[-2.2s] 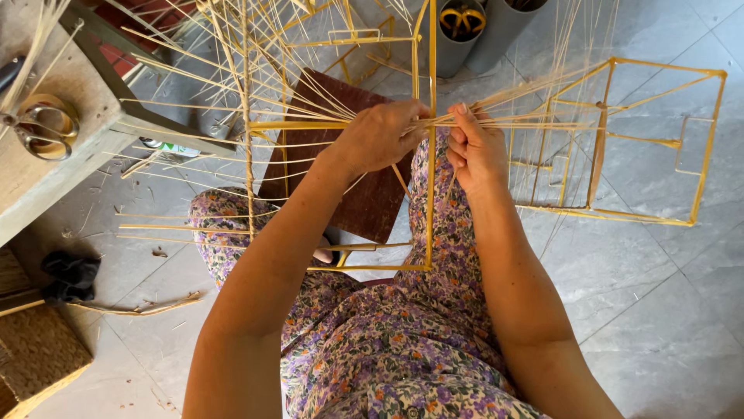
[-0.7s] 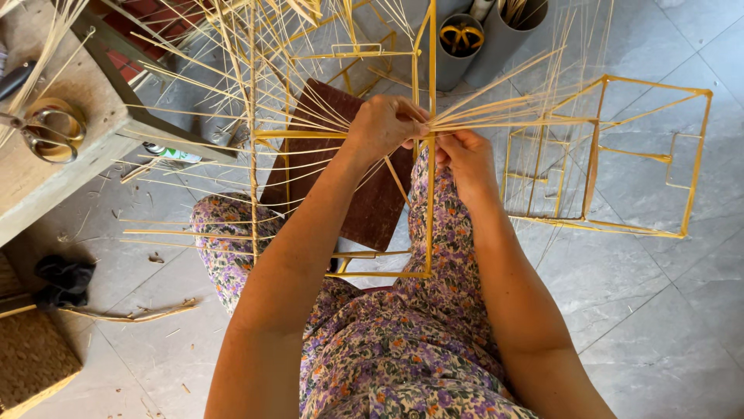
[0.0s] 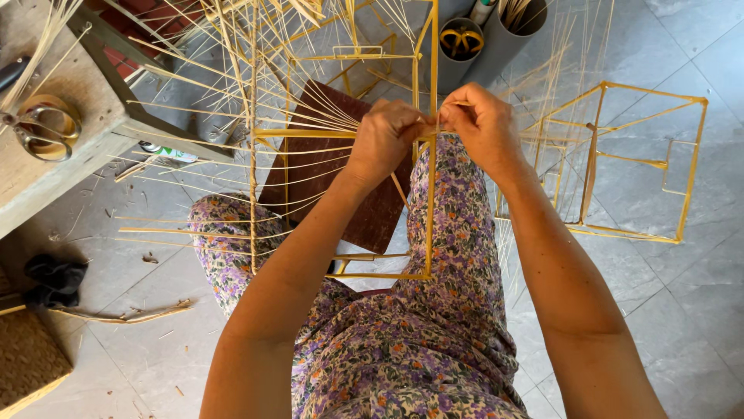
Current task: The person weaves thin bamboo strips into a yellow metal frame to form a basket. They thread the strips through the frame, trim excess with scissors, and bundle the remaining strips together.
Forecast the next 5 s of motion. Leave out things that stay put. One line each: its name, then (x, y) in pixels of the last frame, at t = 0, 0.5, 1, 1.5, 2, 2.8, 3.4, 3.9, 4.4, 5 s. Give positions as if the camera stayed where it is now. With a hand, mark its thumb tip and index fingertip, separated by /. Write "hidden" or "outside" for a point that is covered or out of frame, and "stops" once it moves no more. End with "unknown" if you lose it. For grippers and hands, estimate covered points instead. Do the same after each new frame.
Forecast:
yellow metal frame with woven bamboo strips: (343, 135) (344, 136) (341, 135) (343, 135) (343, 134) (344, 136) (351, 138) (355, 132) (354, 140) (365, 141)
short single dried strip: (399, 189) (399, 189) (399, 189) (399, 189) (399, 189) (399, 189) (393, 184) (399, 206) (438, 271) (447, 235)
left hand: (430, 126)/(430, 118) (445, 124)/(439, 128) (440, 127)/(440, 121) (436, 119)/(436, 118) (431, 125)/(424, 123) (390, 201)/(385, 181) (406, 285)/(405, 260) (278, 264)/(265, 268) (289, 267)/(264, 241) outside
right hand: (445, 105)/(447, 103) (446, 103)/(448, 99) (449, 134)/(452, 126) (447, 116)/(442, 105) (452, 114)/(453, 109) (521, 143)/(512, 150) (381, 174)/(386, 156) (405, 175)/(402, 167) (460, 216)/(451, 210) (456, 224)/(447, 227)

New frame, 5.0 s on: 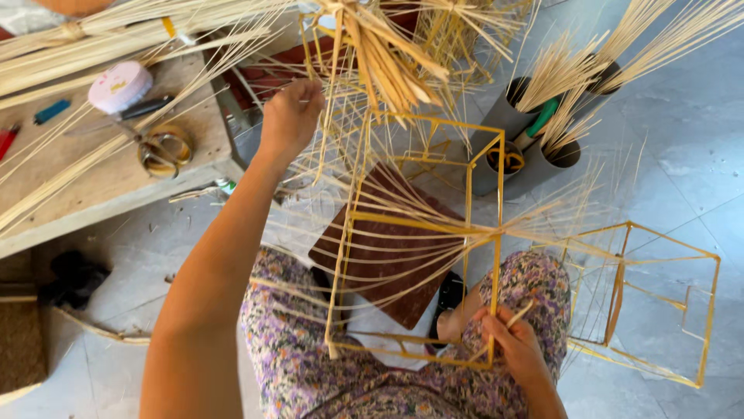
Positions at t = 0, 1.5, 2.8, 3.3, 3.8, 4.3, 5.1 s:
yellow metal frame with woven bamboo strips: (418, 226) (420, 224) (502, 120) outside outside outside (404, 19)
tied bundle of dried flat strips: (374, 49) hidden (70, 401) (232, 203) (242, 188) (243, 201) (247, 205)
short single dried strip: (502, 329) (511, 293) hidden outside outside (430, 7) (406, 57)
right hand: (488, 319)/(478, 321) (486, 311)/(469, 313) (619, 269)/(596, 243) outside outside (432, 1)/outside (409, 62)/(412, 68)

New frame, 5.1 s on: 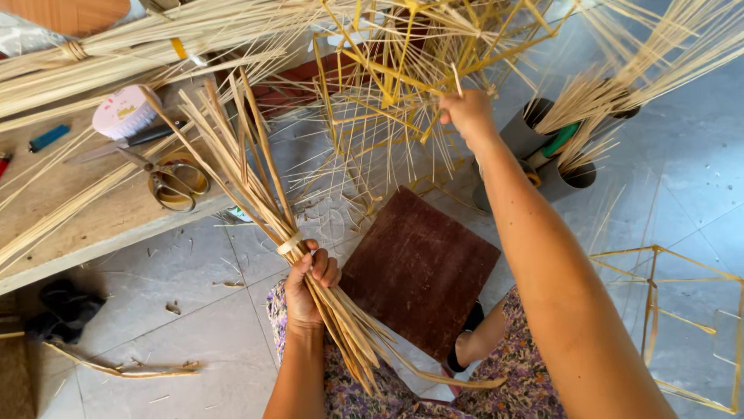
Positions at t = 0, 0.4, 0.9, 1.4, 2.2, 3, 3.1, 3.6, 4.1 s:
yellow metal frame with woven bamboo strips: (436, 47) (426, 56) (427, 66) (430, 64) (437, 77) (440, 52) stops
tied bundle of dried flat strips: (295, 251) (293, 246) (295, 245) (297, 235) (301, 231) (303, 236) (302, 236) (295, 241) (483, 193)
short single dried strip: (460, 93) (456, 118) (474, 121) (457, 122) (448, 152) (498, 67) (481, 65) (471, 119) (524, 281)
left hand: (307, 257)/(313, 248) (304, 254)/(313, 245) (307, 254)/(315, 245) (308, 248)/(318, 240) (311, 243)/(320, 237) (317, 244)/(323, 237) (317, 244)/(323, 237) (318, 244)/(322, 236) (497, 233)/(487, 192)
right hand: (440, 89)/(441, 95) (435, 94)/(430, 100) (458, 110)/(454, 102) (444, 104)/(441, 111) (443, 125)/(441, 123) (501, 21)/(477, 28) outside/(471, 8) (453, 91)/(431, 92) (503, 258)/(482, 252)

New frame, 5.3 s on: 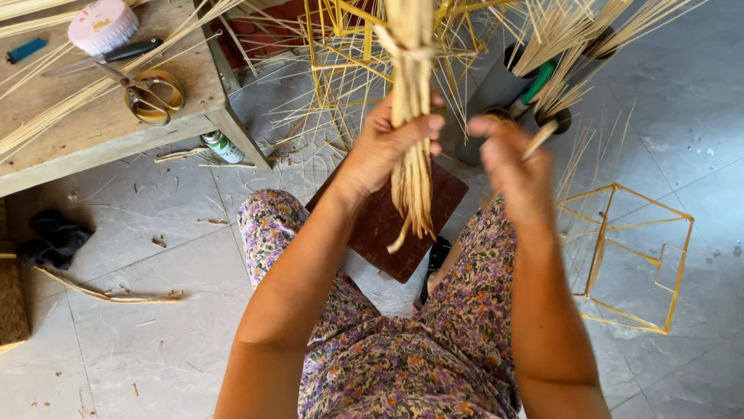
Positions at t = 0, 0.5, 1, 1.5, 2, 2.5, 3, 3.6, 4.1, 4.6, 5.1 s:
tied bundle of dried flat strips: (410, 70) (382, 86) (409, 123) (426, 148) (427, 192) (429, 195) (437, 202) (438, 208) (440, 216) (439, 228) (443, 225)
short single dried strip: (529, 151) (449, 244) (444, 245) (510, 219) (481, 214) (497, 240) (493, 269) (468, 234) (459, 240) (461, 247) (473, 236)
left hand: (439, 125)/(442, 98) (417, 141)/(420, 112) (431, 181)/(434, 161) (427, 197)/(427, 186) (445, 228)/(447, 203) (444, 217)/(451, 203) (441, 223)/(440, 229) (443, 234)/(445, 215) (438, 253)/(440, 237) (434, 258)/(435, 246) (435, 258)/(437, 245)
right hand: (481, 146)/(473, 129) (422, 246)/(419, 255) (417, 255)/(410, 259) (477, 203)/(470, 195) (448, 198)/(455, 186) (455, 221)/(459, 203) (459, 219)/(460, 214) (448, 229)/(450, 221) (450, 242)/(451, 231) (445, 251)/(446, 247) (447, 248)/(446, 246)

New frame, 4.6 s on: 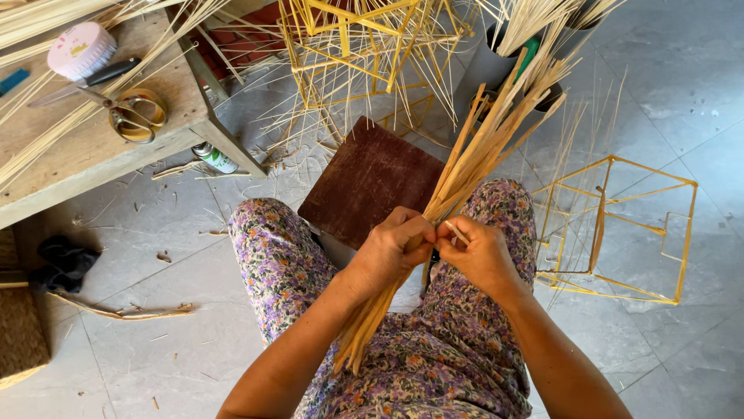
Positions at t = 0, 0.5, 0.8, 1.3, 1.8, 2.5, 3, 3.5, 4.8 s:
tied bundle of dried flat strips: (432, 216) (436, 213) (436, 215) (439, 215) (434, 222) (428, 221) (425, 222) (425, 225) (418, 214)
short single dried strip: (457, 234) (470, 221) (472, 219) (465, 224) (441, 249) (440, 239) (422, 247) (411, 260) (456, 234)
left hand: (428, 248)/(429, 236) (430, 248)/(431, 234) (432, 247)/(432, 235) (433, 252)/(432, 240) (427, 253)/(424, 243) (415, 251)/(416, 242) (414, 253)/(414, 243) (418, 257)/(414, 246) (423, 237)/(418, 222)
right hand: (441, 240)/(441, 235) (444, 237)/(443, 234) (447, 237)/(446, 232) (445, 242)/(445, 238) (436, 253)/(438, 242) (428, 244)/(431, 241) (422, 250)/(430, 243) (422, 255)/(428, 248) (429, 228)/(435, 221)

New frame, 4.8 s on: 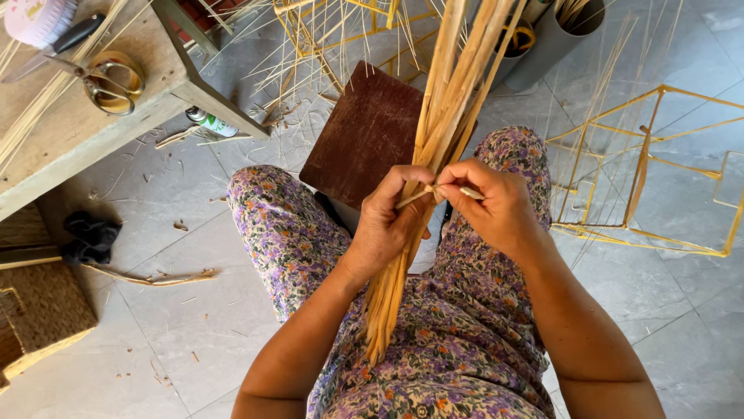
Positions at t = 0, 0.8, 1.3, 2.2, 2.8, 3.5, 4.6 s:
tied bundle of dried flat strips: (427, 172) (432, 170) (434, 171) (426, 180) (416, 179) (446, 156) (441, 157)
short single dried strip: (472, 193) (491, 187) (508, 186) (549, 186) (507, 149) hidden (472, 183)
left hand: (433, 198)/(428, 182) (434, 190)/(435, 187) (440, 192)/(440, 183) (414, 181)/(425, 180) (388, 198)/(398, 197) (452, 188)/(449, 179) (436, 201)/(441, 194)
right hand: (440, 187)/(447, 179) (454, 168)/(459, 163) (466, 168)/(468, 163) (517, 164)/(503, 173) (489, 133)/(476, 147) (440, 156)/(437, 157) (458, 176)/(447, 160)

